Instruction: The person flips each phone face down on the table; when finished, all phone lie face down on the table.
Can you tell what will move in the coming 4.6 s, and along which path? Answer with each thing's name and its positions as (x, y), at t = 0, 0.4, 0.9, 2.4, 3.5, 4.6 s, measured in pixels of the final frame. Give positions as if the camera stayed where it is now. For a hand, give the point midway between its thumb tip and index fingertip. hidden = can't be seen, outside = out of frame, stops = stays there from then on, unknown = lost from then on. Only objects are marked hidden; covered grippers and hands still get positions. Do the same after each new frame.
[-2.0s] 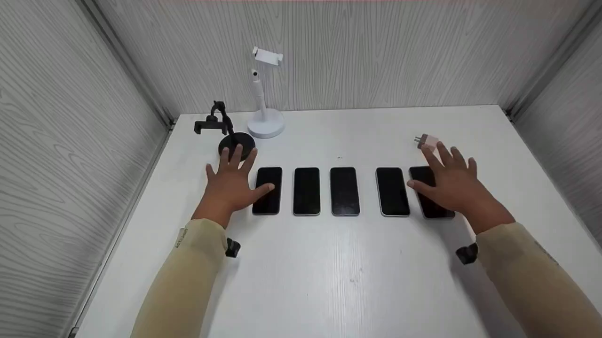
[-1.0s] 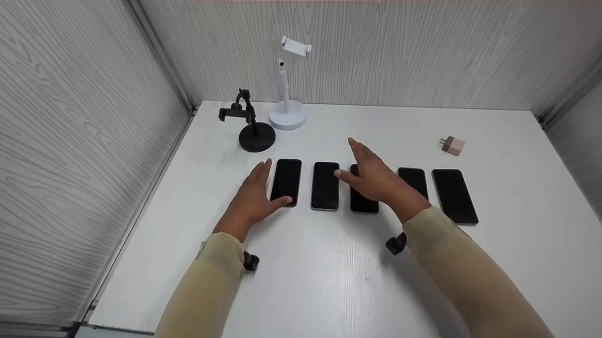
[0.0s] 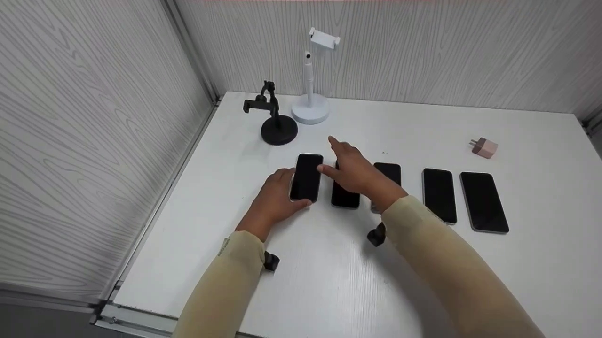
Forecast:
left hand: (299, 180) (297, 181) (299, 181) (298, 187) (296, 183) (300, 145)
right hand: (320, 147) (312, 150) (309, 153) (307, 153) (303, 170) (298, 179)

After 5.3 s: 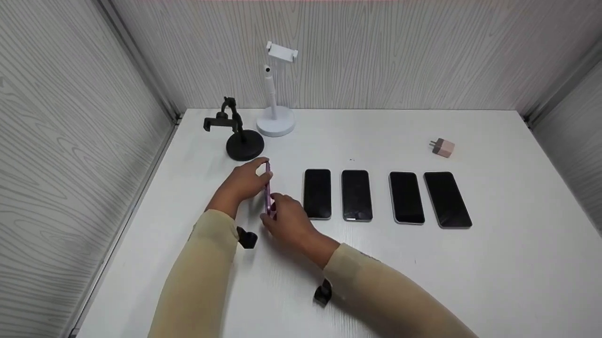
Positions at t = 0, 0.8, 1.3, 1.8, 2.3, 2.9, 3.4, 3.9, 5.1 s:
left hand: (265, 161) (257, 162) (252, 162) (253, 165) (254, 171) (258, 173) (263, 180) stops
right hand: (263, 200) (261, 209) (262, 208) (265, 207) (270, 204) (271, 204) (272, 205) (279, 194) (307, 178)

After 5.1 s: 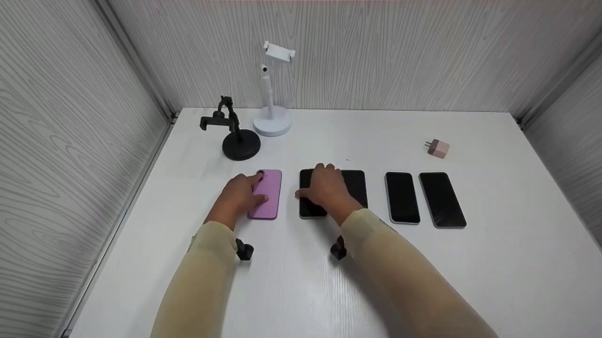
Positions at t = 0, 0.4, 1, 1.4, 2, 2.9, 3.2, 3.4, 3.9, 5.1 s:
mint green phone: (312, 193) (312, 193) (313, 193) (313, 193) (312, 194) (313, 194) (312, 193) (310, 192) (309, 190) (299, 188)
left hand: (260, 180) (265, 183) (297, 210) (297, 209) (297, 207) (297, 206) (297, 206) (298, 207) (297, 207) (299, 162)
right hand: (304, 178) (305, 177) (305, 174) (306, 175) (310, 171) (317, 179) (315, 186) (314, 192) (310, 198) (294, 195)

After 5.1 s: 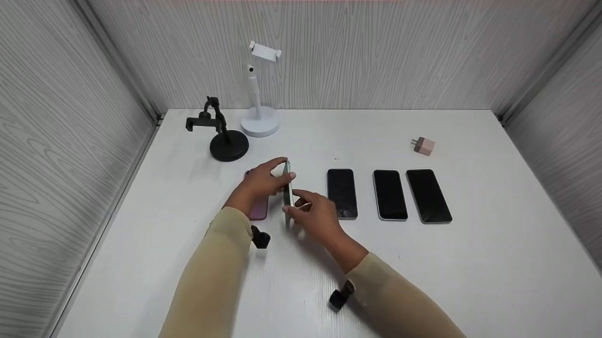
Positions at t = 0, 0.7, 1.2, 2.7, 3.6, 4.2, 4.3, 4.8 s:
left hand: (287, 162) (283, 165) (279, 168) (278, 185) stops
right hand: (283, 195) (281, 204) (286, 204) (295, 205) (334, 190) (338, 200) stops

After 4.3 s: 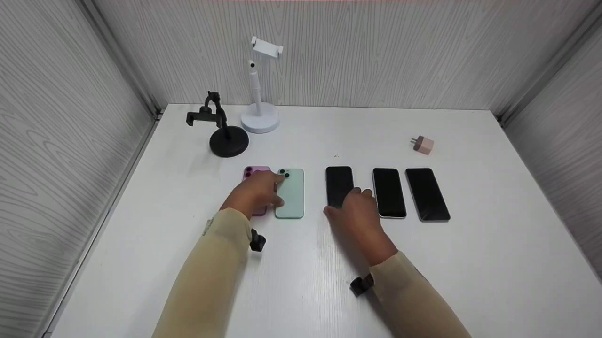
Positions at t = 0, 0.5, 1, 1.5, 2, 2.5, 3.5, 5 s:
white phone: (340, 191) (339, 190) (340, 190) (337, 186) (337, 185) (334, 186) (329, 188) (326, 192)
left hand: (280, 185) (280, 185) (280, 185) (280, 186) (280, 186) (280, 186) (321, 161) (315, 169)
right hand: (337, 197) (337, 199) (338, 199) (341, 196) (342, 194) (339, 195) (332, 200) (325, 215)

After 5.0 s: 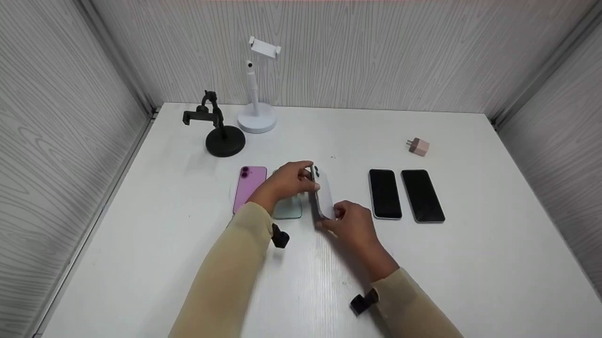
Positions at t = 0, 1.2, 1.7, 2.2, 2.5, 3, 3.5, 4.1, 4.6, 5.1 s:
silver-edged phone with black screen: (385, 193) (385, 193) (385, 193) (385, 193) (385, 193) (385, 193) (384, 194) (382, 191) (381, 188) (373, 188)
left hand: (312, 170) (311, 185) stops
right hand: (321, 215) (326, 212) (328, 208) (328, 207) (328, 208) (370, 189) (383, 199) (382, 195) (381, 193) (377, 191)

